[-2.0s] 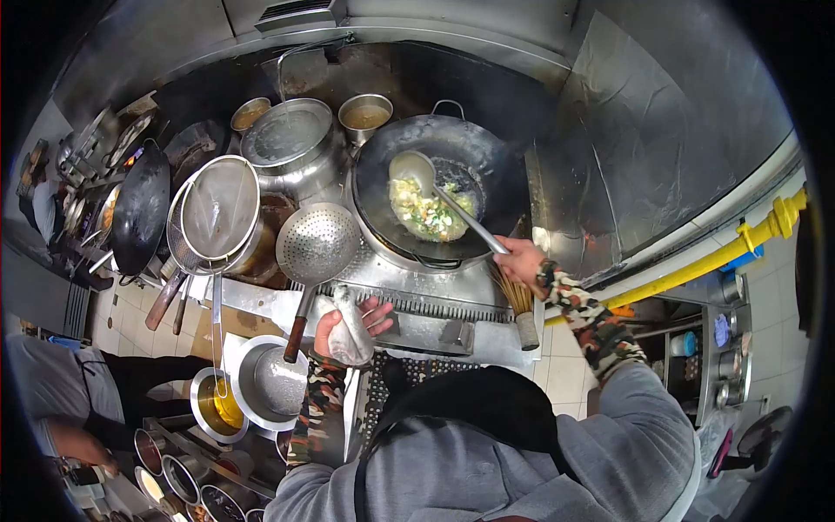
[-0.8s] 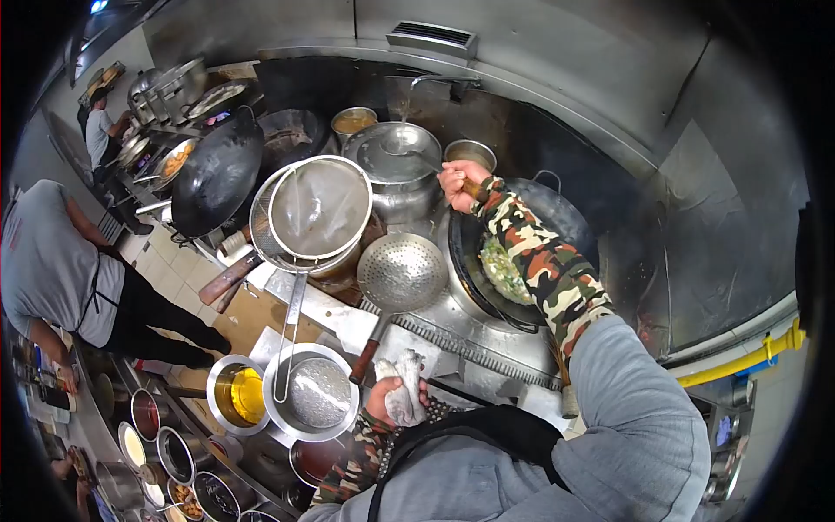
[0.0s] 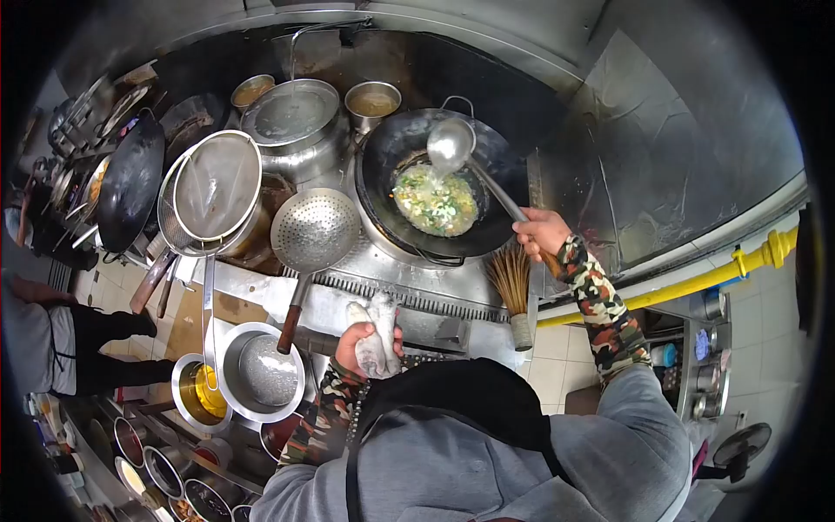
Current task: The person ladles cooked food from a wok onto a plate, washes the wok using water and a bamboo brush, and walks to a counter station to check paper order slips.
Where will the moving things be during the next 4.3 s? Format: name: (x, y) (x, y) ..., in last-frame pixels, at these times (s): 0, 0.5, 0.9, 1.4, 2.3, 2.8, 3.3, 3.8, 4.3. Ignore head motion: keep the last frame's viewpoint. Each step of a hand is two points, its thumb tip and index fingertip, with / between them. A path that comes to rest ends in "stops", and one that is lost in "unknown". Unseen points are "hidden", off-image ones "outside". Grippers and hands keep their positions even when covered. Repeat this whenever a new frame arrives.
black wok: (440, 185) (440, 185) (440, 185) (440, 185) (440, 185) (440, 185) (439, 190) (372, 438) outside
long steel ladle with wooden grip: (483, 177) (489, 230) (476, 235) (480, 224) (467, 205) (475, 210) (478, 249) (461, 431) outside
white cloth: (376, 337) (376, 337) (375, 337) (373, 323) (394, 323) (423, 271) (431, 278) (466, 488) outside
right hand: (516, 225)/(511, 217) (522, 282)/(515, 266) (501, 288)/(497, 267) (511, 287)/(504, 270) (521, 260)/(513, 237) (521, 267)/(516, 244) (522, 288)/(514, 288) (548, 401)/(518, 405) outside

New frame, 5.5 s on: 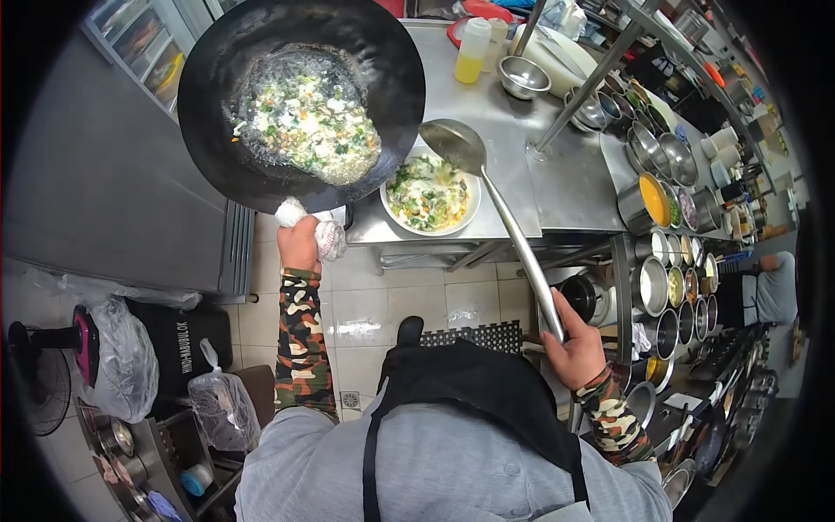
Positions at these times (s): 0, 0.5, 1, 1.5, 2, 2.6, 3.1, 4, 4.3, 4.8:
black wok: (303, 104) (361, 92) (377, 83) (391, 71) (371, 76) (381, 66) (367, 82) (355, 71) (369, 60) (344, 81)
long steel ladle with wooden grip: (504, 214) (458, 118) (490, 217) (447, 98) (479, 206) (417, 97) (498, 225) (471, 155) (384, 81) (529, 199)
white cloth: (320, 232) (363, 234) (375, 205) (368, 196) (358, 188) (359, 180) (353, 189) (345, 187) (351, 186) (324, 193)
left hand: (314, 215)/(314, 208) (357, 217)/(359, 210) (369, 188)/(370, 181) (365, 180)/(366, 176) (354, 173)/(356, 170) (353, 161)/(356, 160) (348, 173)/(351, 171) (338, 169)/(344, 168) (344, 166)/(353, 164) (319, 175)/(325, 174)
right hand: (549, 333)/(557, 288) (519, 229)/(519, 180) (549, 325)/(547, 281) (498, 201)/(498, 153) (539, 308)/(536, 264) (477, 197)/(469, 153) (569, 328)/(560, 288) (545, 257)/(537, 205) (463, 172)/(447, 127) (598, 321)/(596, 271)

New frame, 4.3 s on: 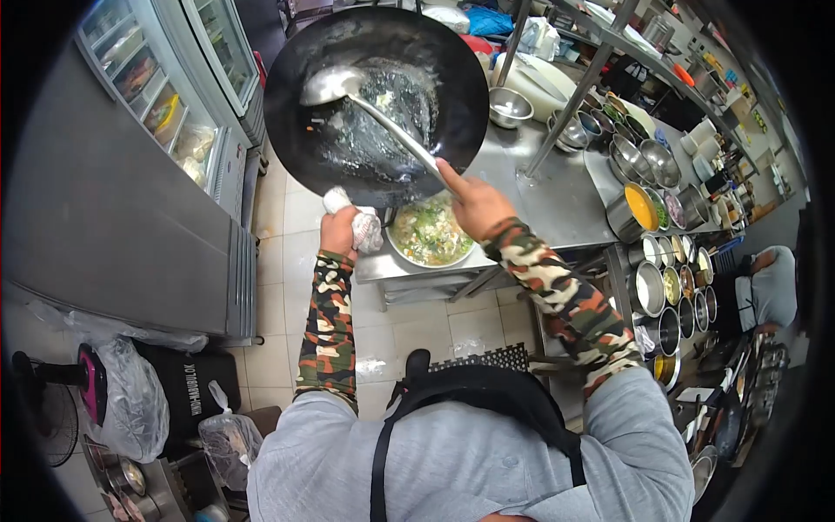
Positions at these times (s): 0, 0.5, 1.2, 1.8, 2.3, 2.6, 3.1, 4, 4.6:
black wok: (376, 107) (352, 127) (654, 413) outside outside outside outside stops
long steel ladle with wooden grip: (389, 125) (528, 225) (676, 448) outside outside outside outside outside outside
white cloth: (361, 226) (335, 234) (565, 467) outside outside outside outside (638, 475) (546, 494)
left hand: (353, 207)/(361, 205) (330, 217)/(335, 215) (579, 459)/(579, 456) outside outside outside outside (639, 481)/(630, 485) (552, 494)/(549, 500)
right hand: (465, 206)/(448, 165) (600, 325)/(593, 281) (610, 521)/(633, 503) outside outside outside outside outside outside

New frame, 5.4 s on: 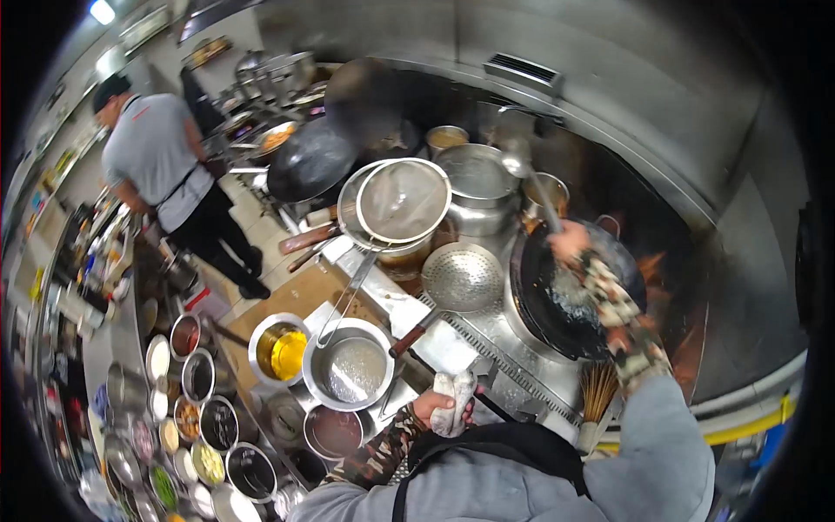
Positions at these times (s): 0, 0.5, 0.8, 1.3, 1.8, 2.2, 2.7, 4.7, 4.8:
long steel ladle with wooden grip: (538, 191) (515, 206) (566, 243) (578, 342) (574, 337) (562, 325) (555, 321) (458, 272) (456, 275)
white cloth: (451, 402) (427, 354) (474, 357) (568, 380) (549, 361) (540, 352) (529, 338) (441, 332) (440, 331)
bamboo wok brush: (595, 402) (595, 402) (595, 402) (595, 402) (624, 380) (600, 278) (606, 267) (555, 281) (559, 257)
left hand: (451, 402)/(475, 394) (427, 356)/(448, 347) (477, 344)/(497, 350) (563, 362)/(585, 378) (557, 339)/(581, 354) (544, 332)/(565, 343) (532, 319)/(553, 331) (448, 339)/(450, 329) (446, 340)/(446, 331)
right hand: (551, 234)/(551, 230) (540, 219)/(530, 221) (604, 287)/(591, 279) (599, 394)/(593, 401) (608, 427)/(618, 408) (620, 299)/(620, 292) (618, 290)/(620, 289) (582, 306)/(577, 302) (566, 274)/(571, 268)

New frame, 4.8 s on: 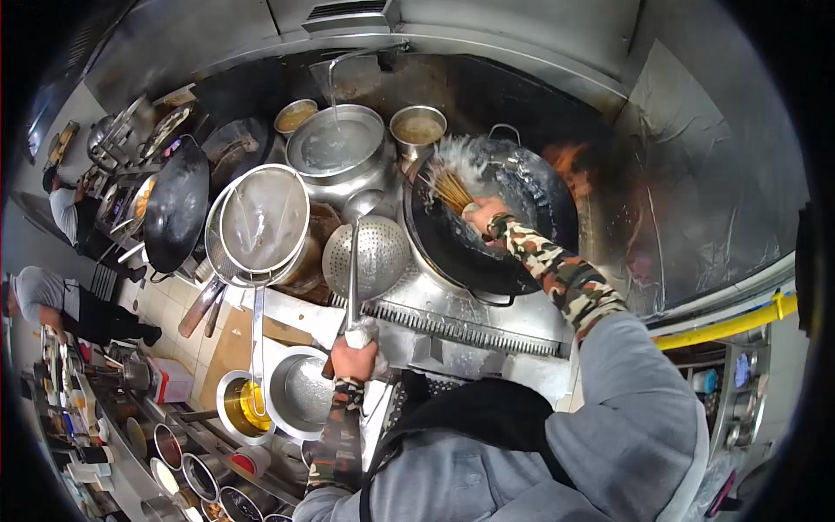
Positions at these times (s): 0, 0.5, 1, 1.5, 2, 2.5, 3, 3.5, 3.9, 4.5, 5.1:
long steel ladle with wooden grip: (355, 261) (366, 263) (369, 276) stops
white cloth: (361, 335) (379, 332) (487, 300) stops
bamboo wok brush: (457, 196) (459, 196) (537, 263) (481, 216) (469, 217) (503, 245) (508, 231) (457, 194) (454, 181) (521, 213) (548, 227)
left hand: (371, 342)/(368, 332) (394, 337)/(370, 327) (484, 278)/(495, 282) (487, 292)/(487, 296) (486, 288)/(487, 296) (485, 287)/(486, 297) stops
right hand: (470, 216)/(474, 203) (471, 221)/(477, 211) (579, 266)/(573, 250) (504, 226)/(500, 213) (492, 225)/(493, 216) (521, 231)/(522, 223) (524, 224)/(524, 212) (472, 207)/(476, 204) (466, 199)/(470, 190) (546, 213)/(545, 203) (567, 212)/(572, 202)

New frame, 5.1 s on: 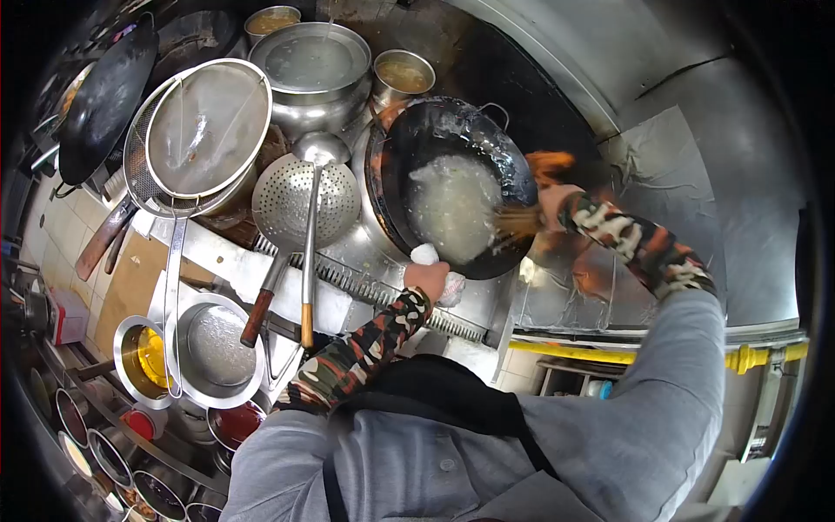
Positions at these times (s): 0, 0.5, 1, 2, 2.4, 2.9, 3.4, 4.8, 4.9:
black wok: (458, 188) (461, 187) (462, 189) (477, 206) (470, 216) (473, 228) (491, 234) (434, 201) (460, 205)
white cloth: (446, 283) (445, 283) (443, 283) (425, 286) (402, 306) (386, 323) (396, 316) (344, 288) (382, 290)
bamboo wok brush: (518, 221) (492, 201) (479, 188) (547, 266) (568, 216) (554, 212) (544, 220) (525, 313) (524, 316)
left hand: (443, 261)/(435, 274) (444, 267)/(434, 273) (440, 266)/(434, 271) (433, 269)/(430, 281) (407, 290)/(397, 295) (393, 304)/(389, 301) (405, 300)/(397, 293) (342, 277)/(344, 268) (377, 279)/(383, 275)
right hand: (544, 213)/(550, 206) (513, 204)/(510, 191) (517, 213)/(511, 208) (560, 323)/(562, 295) (584, 244)/(589, 227) (561, 235)/(566, 230) (554, 243)/(556, 240) (514, 348)/(530, 331) (502, 349)/(511, 331)

